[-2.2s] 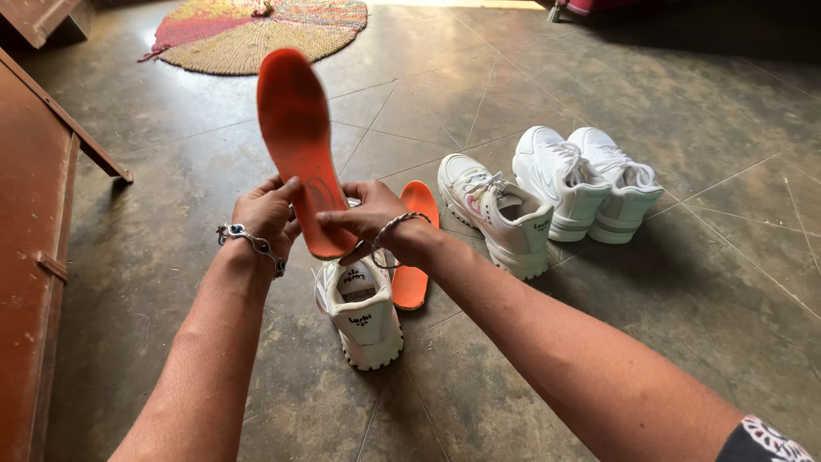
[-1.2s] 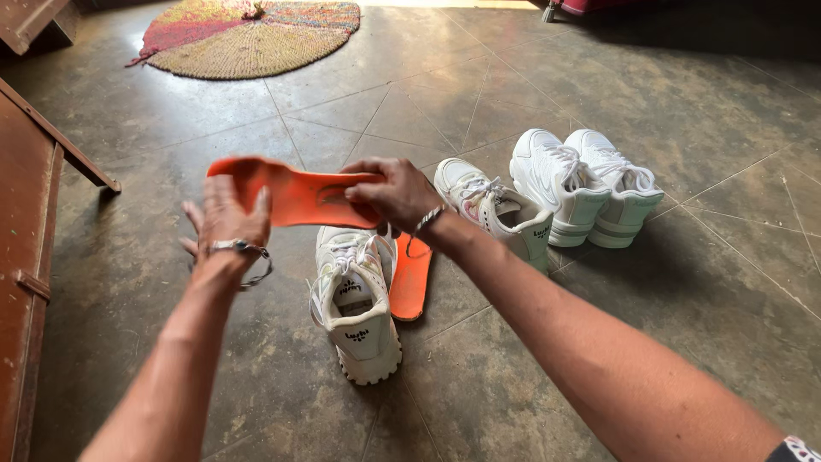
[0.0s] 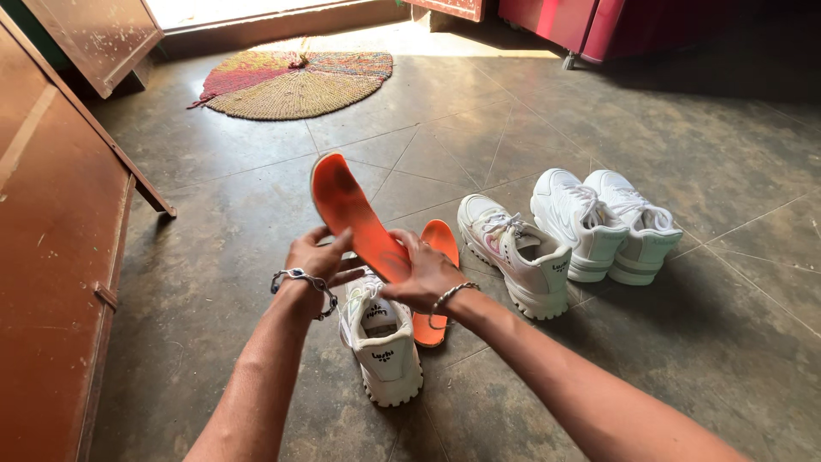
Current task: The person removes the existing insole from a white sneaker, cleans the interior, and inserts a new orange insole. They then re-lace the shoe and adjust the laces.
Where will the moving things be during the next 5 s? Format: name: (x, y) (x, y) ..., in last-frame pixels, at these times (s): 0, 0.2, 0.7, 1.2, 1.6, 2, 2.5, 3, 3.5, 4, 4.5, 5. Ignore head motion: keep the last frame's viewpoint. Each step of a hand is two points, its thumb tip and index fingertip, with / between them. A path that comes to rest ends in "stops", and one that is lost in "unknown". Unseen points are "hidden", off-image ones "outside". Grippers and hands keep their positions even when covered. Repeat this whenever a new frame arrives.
orange insole: (359, 221) (372, 226) (376, 280) (382, 250) (373, 270) (362, 269) (390, 278) (400, 279) (390, 266) (406, 250) (390, 289) (368, 296)
white sneaker with black heel lettering: (378, 334) (378, 334) (370, 330) (355, 302) (362, 321) (362, 321) (358, 307) (356, 310) (351, 301) (353, 304) (337, 299) (346, 305)
left hand: (355, 233)/(348, 231) (362, 244)/(355, 235) (347, 300)/(326, 288) (355, 302)/(342, 285) (316, 237)/(321, 234) (320, 237)/(315, 227) (354, 306)/(346, 284) (335, 309)/(331, 289) (332, 288)/(331, 281) (342, 278)/(341, 275) (344, 279)/(338, 281) (341, 307)/(330, 278)
right hand: (374, 292)/(392, 230) (370, 294)/(399, 230) (359, 305)/(400, 281) (362, 284)/(405, 243) (357, 302)/(382, 246) (347, 299)/(374, 235) (375, 289)/(390, 268) (382, 295)/(401, 282) (392, 275)/(391, 257) (396, 262)/(400, 258) (347, 305)/(362, 282) (376, 327)/(397, 299)

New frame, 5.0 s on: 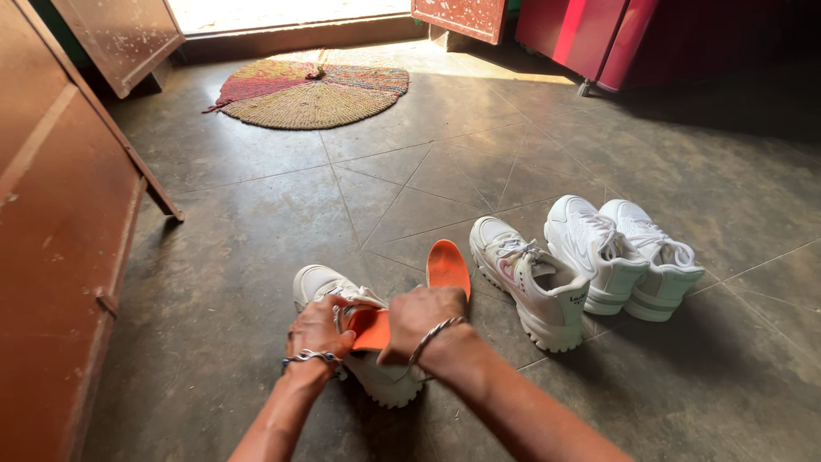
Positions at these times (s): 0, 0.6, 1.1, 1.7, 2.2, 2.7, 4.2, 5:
orange insole: (382, 330) (376, 329) (423, 317) (417, 337) (416, 326) (379, 334) (385, 346) (382, 335)
white sneaker with black heel lettering: (357, 336) (370, 336) (360, 321) (344, 316) (365, 310) (371, 338) stops
left hand: (350, 336)/(340, 303) (364, 333)/(336, 302) (363, 309)/(351, 301) (346, 302)/(352, 288) (355, 307)/(364, 290) (364, 325)/(346, 304) (362, 346)/(349, 323) (362, 345)/(351, 322)
right hand: (389, 364)/(412, 333) (389, 359)/(411, 333) (381, 359)/(380, 324) (366, 365)/(372, 332) (346, 382)/(371, 350) (390, 373)/(399, 326) (373, 368)/(414, 327) (385, 364)/(376, 364)

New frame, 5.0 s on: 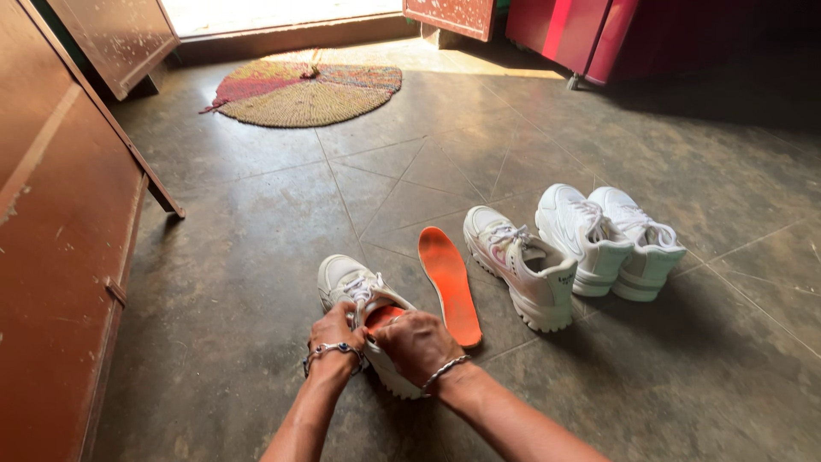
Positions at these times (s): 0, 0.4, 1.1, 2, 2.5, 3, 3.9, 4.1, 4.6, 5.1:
orange insole: (384, 318) (381, 321) hidden hidden hidden hidden (365, 325) (365, 325) (365, 325) hidden
left hand: (364, 330)/(353, 309) (365, 330)/(355, 310) (359, 328)/(352, 305) (371, 333)/(369, 335) (373, 338)/(380, 332) (356, 328)/(331, 290) (346, 326)/(330, 312) (358, 318)/(328, 304) (348, 309)/(337, 285) (350, 330)/(345, 269)
right hand: (387, 344)/(379, 344) (386, 353)/(400, 338) (386, 333)/(385, 328) (389, 326)/(394, 325) (390, 328)/(394, 323) (364, 342)/(361, 333) (374, 322)/(374, 299) (371, 322)/(383, 287) (388, 297)/(378, 282) (364, 330)/(363, 325)

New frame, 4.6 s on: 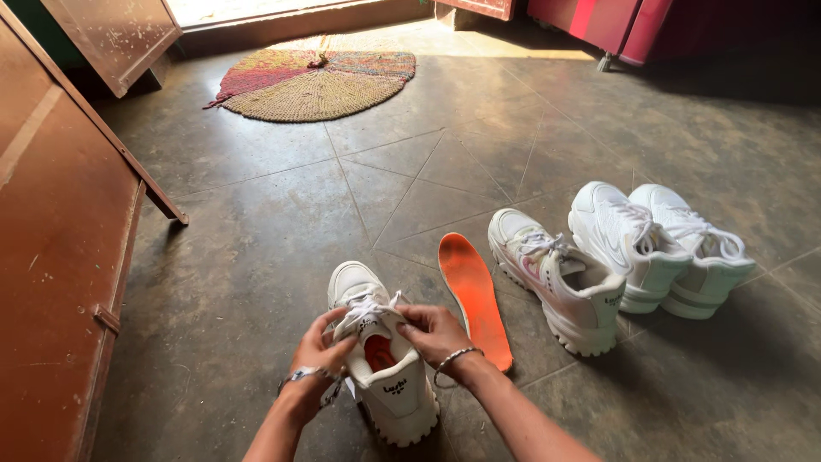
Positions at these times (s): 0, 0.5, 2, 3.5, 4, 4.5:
white sneaker with black heel lettering: (380, 350) (369, 356) (369, 355) (381, 376) (382, 365) (385, 380)
left hand: (354, 340)/(342, 310) (357, 364)/(350, 294) (348, 337)/(361, 317) (350, 351)/(365, 321) (352, 359)/(365, 315) (395, 344)/(385, 343)
right hand: (399, 327)/(388, 309) (371, 374)/(370, 368) (344, 367)/(356, 360) (356, 426)/(386, 412) (385, 445)/(368, 400) (420, 353)/(421, 343)

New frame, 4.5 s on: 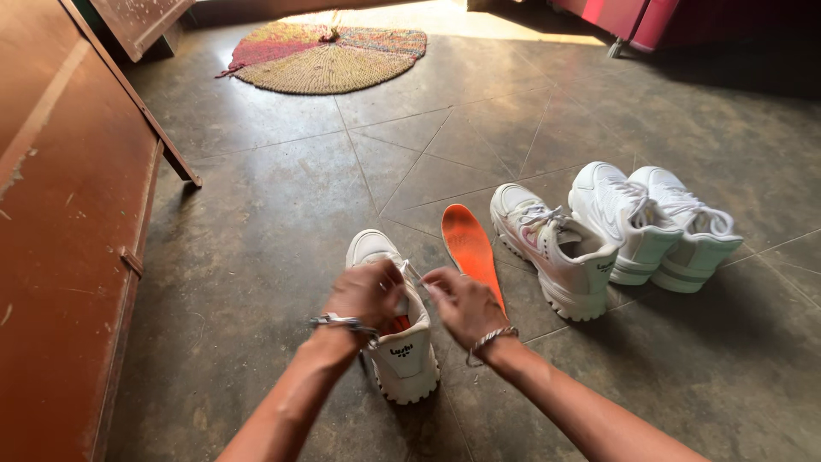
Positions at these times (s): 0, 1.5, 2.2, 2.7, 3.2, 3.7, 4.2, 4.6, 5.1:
white sneaker with black heel lettering: (391, 317) (390, 313) (396, 312) (401, 320) (405, 320) (400, 297) (402, 310) (398, 310) (396, 305)
left hand: (402, 286)/(393, 286) (411, 361)/(396, 348) (398, 378)/(378, 351) (400, 382)/(383, 349) (401, 369)/(393, 346) (392, 304)/(358, 321) (370, 321)/(363, 310) (390, 291)/(373, 284) (349, 276)/(357, 280)
right hand: (424, 295)/(425, 288) (420, 315)/(430, 314) (405, 363)/(403, 326) (412, 367)/(404, 328) (420, 365)/(405, 319) (421, 297)/(446, 269) (429, 302)/(428, 278) (411, 285)/(422, 262) (450, 257)/(456, 253)

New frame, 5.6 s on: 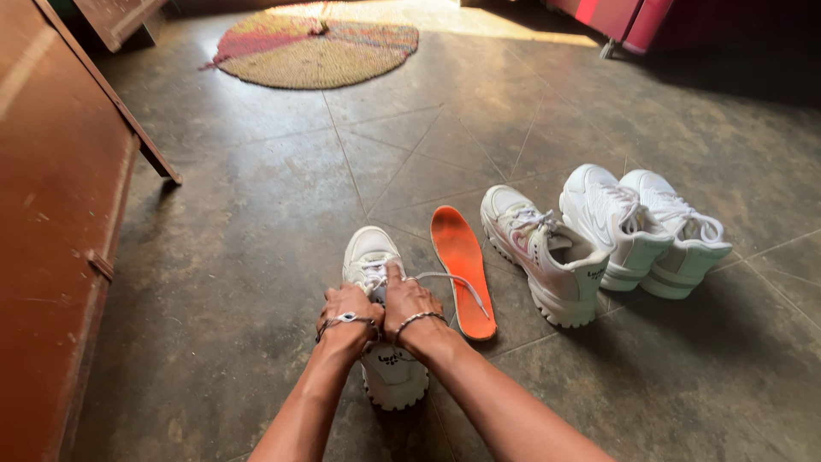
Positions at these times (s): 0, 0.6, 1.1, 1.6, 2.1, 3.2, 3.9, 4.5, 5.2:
white sneaker with black heel lettering: (382, 314) (391, 302) (395, 317) (395, 318) (389, 315) (391, 321) (396, 326) stops
left hand: (374, 310)/(345, 291) (369, 299)/(358, 260) (370, 304)/(363, 270) (383, 323)/(351, 303) (363, 314)/(344, 296) (360, 329)/(359, 278) (363, 324)/(350, 276) (395, 307)/(368, 278) (332, 291)/(323, 289)
right hand: (388, 309)/(397, 260) (419, 281)/(393, 251) (422, 290)/(397, 260) (411, 313)/(429, 272) (423, 303)/(400, 265) (428, 316)/(400, 281) (437, 317)/(407, 274) (408, 301)/(406, 252) (461, 245)/(467, 246)

